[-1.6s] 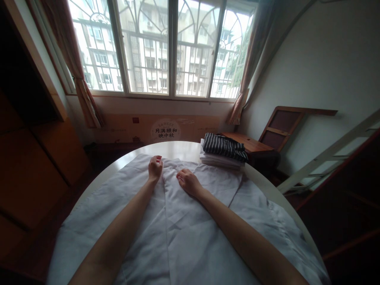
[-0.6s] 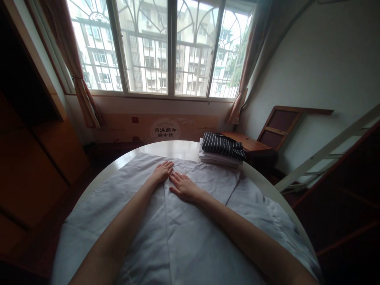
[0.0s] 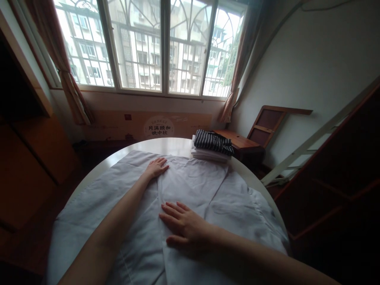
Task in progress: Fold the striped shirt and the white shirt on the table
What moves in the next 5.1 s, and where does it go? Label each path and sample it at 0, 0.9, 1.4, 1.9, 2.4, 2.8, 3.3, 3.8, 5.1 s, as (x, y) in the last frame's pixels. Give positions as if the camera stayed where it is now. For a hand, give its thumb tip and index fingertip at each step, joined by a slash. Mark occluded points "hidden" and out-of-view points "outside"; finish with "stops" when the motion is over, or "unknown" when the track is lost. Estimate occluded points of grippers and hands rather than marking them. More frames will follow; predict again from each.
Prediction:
left hand: (168, 166)/(167, 161) (140, 162)/(137, 158) (132, 165)/(129, 161) (128, 169)/(124, 164) unknown
right hand: (166, 240)/(160, 213) (209, 165)/(208, 160) (208, 169)/(204, 167) (206, 172)/(209, 166) (209, 166)/(209, 161) (221, 165)/(222, 164) (216, 161)/(217, 162) (216, 164)/(217, 159) (207, 165)/(205, 160)

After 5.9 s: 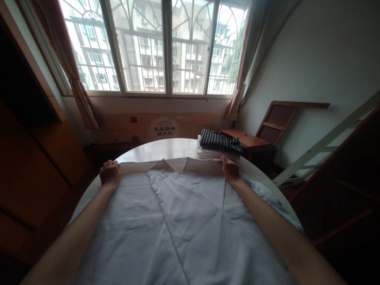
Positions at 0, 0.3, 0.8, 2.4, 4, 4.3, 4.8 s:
white shirt: (176, 216) (176, 216) (175, 216) (177, 227) stops
left hand: (118, 165)/(117, 166) (118, 167)/(119, 168) (119, 167)/(120, 168) (97, 189)/(101, 188) (106, 179)/(101, 182) (104, 182)/(104, 181) (100, 182)/(96, 182)
right hand: (222, 161)/(220, 161) (220, 164)/(217, 163) (207, 161)/(208, 161) (242, 175)/(237, 175) unknown

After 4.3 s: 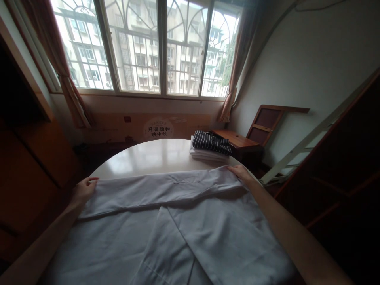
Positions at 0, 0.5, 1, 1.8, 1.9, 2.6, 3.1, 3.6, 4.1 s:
left hand: (96, 182)/(97, 180) (92, 182)/(88, 182) (88, 200)/(82, 192) (81, 216)/(79, 213) (84, 211)/(81, 210) (172, 191)/(172, 179) (128, 195)/(126, 184) (111, 196)/(108, 185) (116, 187)/(113, 178)

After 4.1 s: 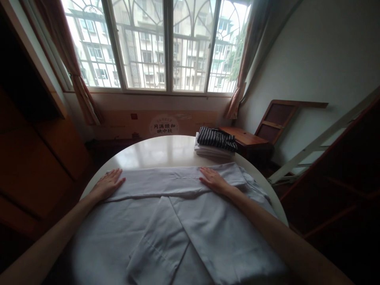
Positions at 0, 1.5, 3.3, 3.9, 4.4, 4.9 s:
white shirt: (175, 214) (176, 211) (172, 209) (177, 197) stops
left hand: (123, 180)/(120, 172) (157, 178)/(157, 167) (75, 204)/(89, 206) (102, 191)/(102, 196) (103, 195)/(100, 200) (159, 182)/(164, 172)
right hand: (200, 178)/(200, 170) (218, 168)/(225, 158) (258, 201)/(257, 203) (263, 187)/(265, 195) (265, 198)/(267, 201) (216, 184)/(213, 183)

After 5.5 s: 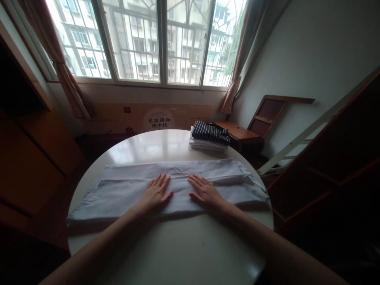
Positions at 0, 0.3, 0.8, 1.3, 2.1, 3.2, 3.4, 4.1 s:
white shirt: (172, 188) (172, 188) (172, 188) (172, 188) (174, 188) (176, 188) (176, 188) (196, 185)
left hand: (172, 192)/(170, 178) (133, 192)/(130, 179) (112, 188)/(108, 178) (103, 184)/(92, 178) (101, 184)/(98, 186) (101, 183)/(94, 179) (103, 174)/(103, 172) (179, 165)/(175, 158)
right hand: (189, 194)/(187, 180) (227, 180)/(226, 171) (232, 180)/(232, 171) (232, 180)/(231, 171) (232, 180)/(231, 172) (148, 196)/(153, 178) (148, 196)/(153, 178) (185, 160)/(168, 165)

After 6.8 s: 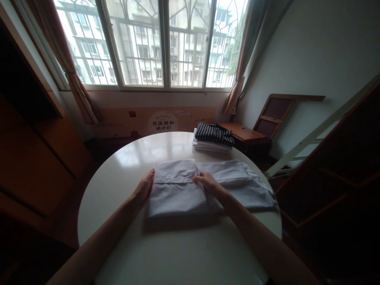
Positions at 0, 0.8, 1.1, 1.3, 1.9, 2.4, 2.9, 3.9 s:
right hand: (194, 179)/(193, 179) (197, 181)/(196, 174) (196, 181)/(196, 174) (196, 181)/(196, 175) (197, 180)/(198, 174) (175, 190)/(177, 175) (176, 191)/(178, 177) (180, 174)/(184, 166)

